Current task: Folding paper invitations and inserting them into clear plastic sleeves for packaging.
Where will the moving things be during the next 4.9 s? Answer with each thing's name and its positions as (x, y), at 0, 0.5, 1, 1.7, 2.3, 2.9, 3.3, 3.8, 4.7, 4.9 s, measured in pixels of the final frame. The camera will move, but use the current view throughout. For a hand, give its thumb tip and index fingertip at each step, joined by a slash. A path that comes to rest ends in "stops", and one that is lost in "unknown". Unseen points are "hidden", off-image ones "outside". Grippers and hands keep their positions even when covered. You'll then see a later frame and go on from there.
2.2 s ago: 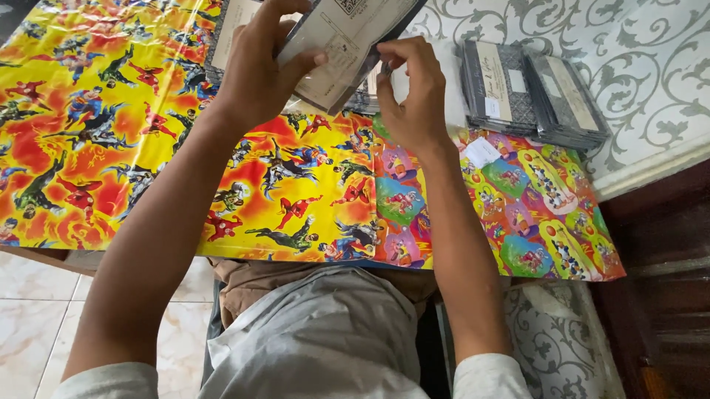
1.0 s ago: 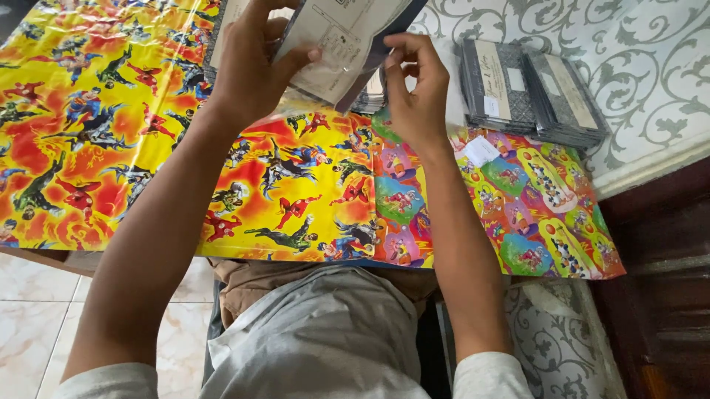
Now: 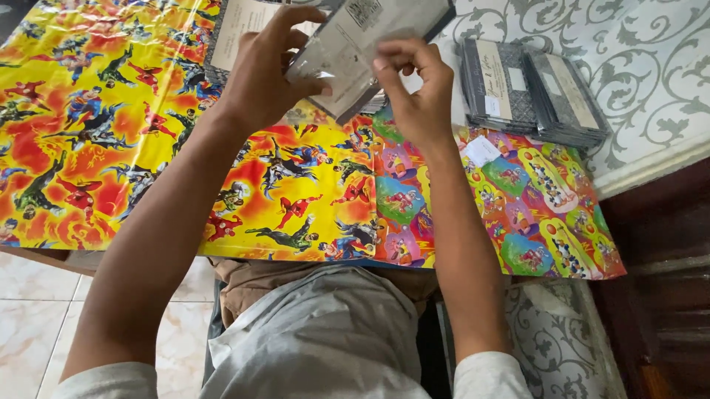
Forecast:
folded grey and cream invitation: (366, 50) (370, 53) (373, 53) (374, 45) (361, 50) (341, 63) (352, 71) (324, 94) (314, 104) (319, 108)
clear plastic sleeve: (355, 58) (359, 60) (362, 60) (352, 57) (334, 62) (296, 68) (312, 77) (295, 102) (281, 107) (285, 110)
left hand: (332, 91)/(320, 20) (332, 90)/(326, 28) (329, 95)/(334, 37) (322, 79)/(321, 26) (325, 71)/(311, 52) (328, 67)/(318, 61) (323, 59)/(320, 34) (303, 37)/(288, 57) (317, 47)/(306, 60) (323, 52)/(310, 67)
right hand: (380, 64)/(378, 51) (371, 64)/(371, 74) (362, 69)/(361, 72) (432, 70)/(459, 7) (412, 58)/(418, 43) (391, 65)/(394, 59) (410, 59)/(411, 46) (410, 73)/(393, 39) (356, 87)/(346, 71) (355, 82)/(344, 79)

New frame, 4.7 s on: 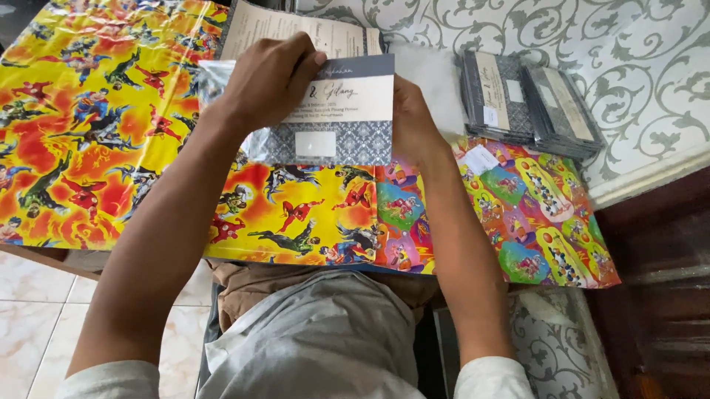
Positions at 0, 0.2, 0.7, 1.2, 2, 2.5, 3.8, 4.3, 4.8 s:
folded grey and cream invitation: (318, 111) (323, 115) (336, 125) (344, 128) (328, 116) (315, 116) (277, 108) (261, 104) (250, 102)
clear plastic sleeve: (286, 113) (290, 117) (297, 123) (305, 129) (288, 118) (280, 119) (272, 108) (261, 104) (254, 102)
left hand: (323, 57)/(312, 69) (329, 61)/(315, 76) (338, 72)/(325, 83) (341, 75)/(327, 88) (320, 62)/(308, 73) (324, 60)/(310, 69) (333, 59)/(311, 61) (330, 54)/(309, 55) (322, 44)/(306, 51)
right hand: (360, 96)/(351, 80) (359, 91)/(348, 88) (373, 76)/(365, 79) (366, 77)/(360, 76) (410, 62)/(373, 90) (366, 72)/(353, 72) (346, 90)/(354, 83) (337, 99)/(339, 94) (343, 88)/(353, 79)

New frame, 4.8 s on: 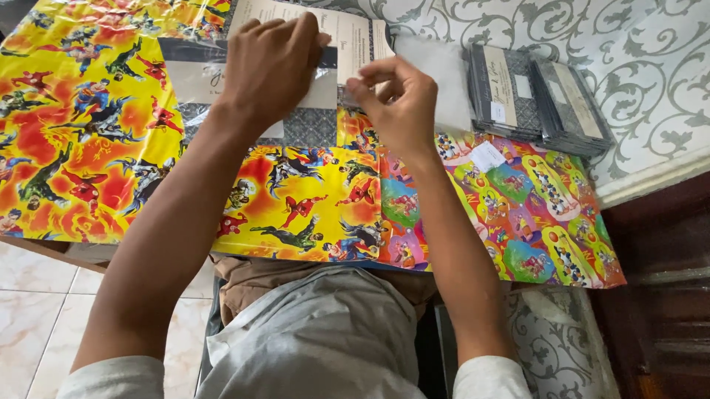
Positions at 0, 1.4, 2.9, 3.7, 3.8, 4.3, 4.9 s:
folded grey and cream invitation: (253, 94) (316, 140) (336, 144) (336, 150) (335, 151) (331, 146) (330, 147)
clear plastic sleeve: (257, 94) (316, 140) (336, 144) (336, 150) (335, 151) (331, 146) (330, 147)
left hand: (328, 35)/(311, 42) (316, 53)/(314, 60) (310, 59)/(316, 67) (302, 76)/(313, 81) (296, 73)/(313, 84) (318, 84)/(303, 67) (325, 79)/(313, 54)
right hand: (349, 81)/(359, 71) (374, 93)/(373, 78) (382, 88)/(376, 81) (394, 96)/(375, 90) (392, 78)/(375, 92) (379, 83)/(379, 68) (368, 103)/(367, 89)

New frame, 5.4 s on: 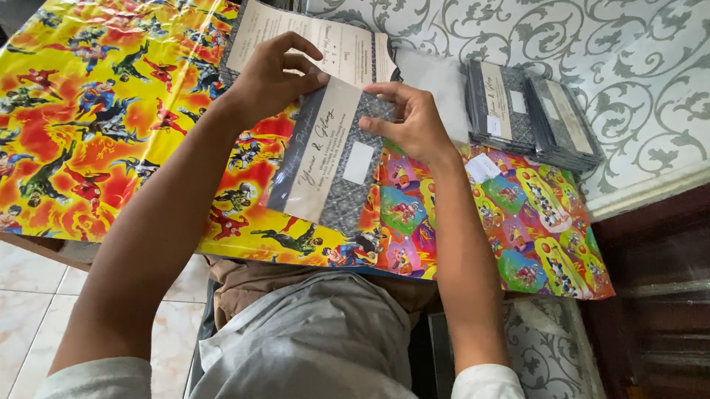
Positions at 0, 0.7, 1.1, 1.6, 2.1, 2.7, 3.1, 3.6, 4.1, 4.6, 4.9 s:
folded grey and cream invitation: (331, 153) (324, 162) (322, 163) (315, 164) (315, 162) (315, 161) (316, 163) (318, 166) stops
clear plastic sleeve: (331, 153) (324, 162) (322, 163) (315, 164) (315, 162) (315, 161) (316, 163) (318, 166) stops
small white paper label: (481, 168) (481, 168) (481, 168) (481, 168) (480, 167) (487, 159) (402, 101) (365, 90) (359, 93) (360, 91) (365, 89)
left hand: (325, 73)/(317, 63) (330, 119)/(336, 89) (335, 105)/(339, 90) (322, 76)/(322, 86) (326, 79)/(322, 82) (325, 80)/(320, 81) (327, 80)/(322, 85) (331, 86)/(324, 81) (332, 96)/(329, 81) stops
right hand: (360, 121)/(363, 93) (370, 101)/(373, 105) (383, 93)/(378, 99) (463, 131)/(473, 124) (478, 171)/(490, 163) (483, 160)/(498, 163) (400, 106)/(399, 96) (365, 91)/(365, 89) (366, 90)/(361, 90) (364, 92)/(368, 81) (370, 90)/(373, 80)

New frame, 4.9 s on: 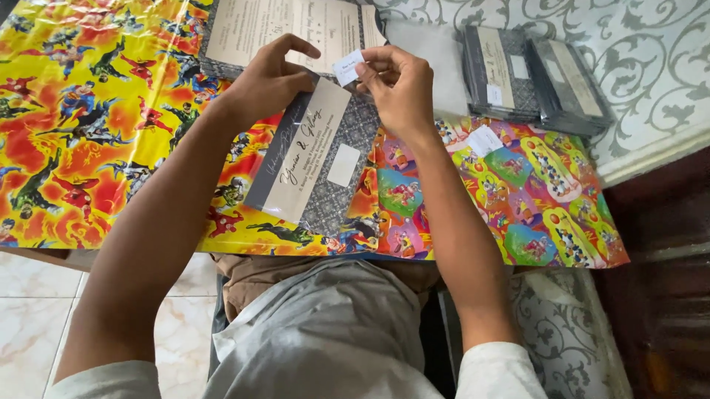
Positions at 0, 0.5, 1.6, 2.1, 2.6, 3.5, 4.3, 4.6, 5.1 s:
folded grey and cream invitation: (315, 154) (313, 154) (320, 100) (334, 116) (332, 123) (326, 125) (321, 133) (320, 131) (328, 131)
clear plastic sleeve: (315, 154) (313, 154) (320, 100) (334, 116) (332, 123) (326, 125) (321, 133) (320, 131) (328, 131)
small white paper label: (348, 68) (344, 81) (321, 112) (332, 182) (332, 184) (322, 186) (314, 189) stops
left hand: (313, 79)/(315, 61) (314, 75)/(319, 59) (277, 2)/(284, 7) (308, 23)/(309, 25) (301, 35)/(313, 39) (310, 52)/(307, 38) (300, 44)/(297, 33) (300, 37)/(294, 29) (314, 52)/(306, 47)
right hand: (356, 68)/(359, 57) (350, 75)/(351, 62) (362, 66)/(373, 33) (383, 47)/(378, 27) (381, 55)/(370, 48) (368, 70)/(367, 55) (362, 75)/(359, 69) (363, 80)/(361, 82) (371, 79)/(364, 76)

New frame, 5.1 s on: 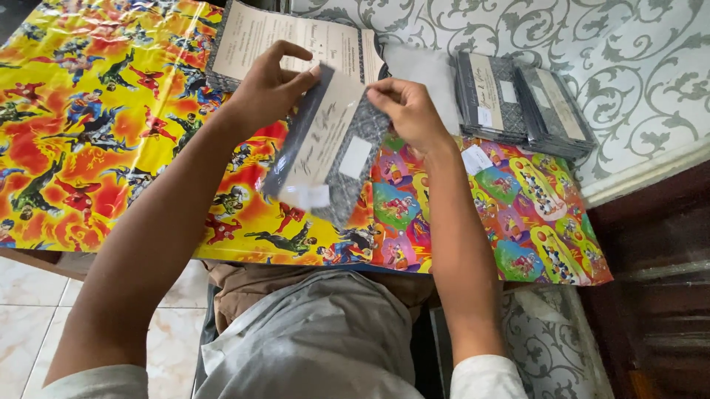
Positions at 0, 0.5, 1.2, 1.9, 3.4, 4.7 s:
folded grey and cream invitation: (327, 144) (348, 83) (338, 66) (326, 33) (504, 84) (494, 88)
clear plastic sleeve: (327, 144) (348, 83) (338, 66) (326, 33) (504, 84) (494, 88)
small white paper label: (312, 197) (303, 108) (281, 76) (299, 75) (505, 110) hidden
left hand: (317, 70)/(309, 66) (301, 76)/(289, 52) (293, 54)/(291, 46) (301, 64)/(292, 38) (278, 37)/(266, 21) (284, 40)/(272, 25)
right hand: (370, 97)/(363, 94) (418, 77)/(414, 71) (390, 75)/(385, 65) (380, 78)/(379, 62) (508, 118)/(540, 106) (463, 111)/(475, 97)

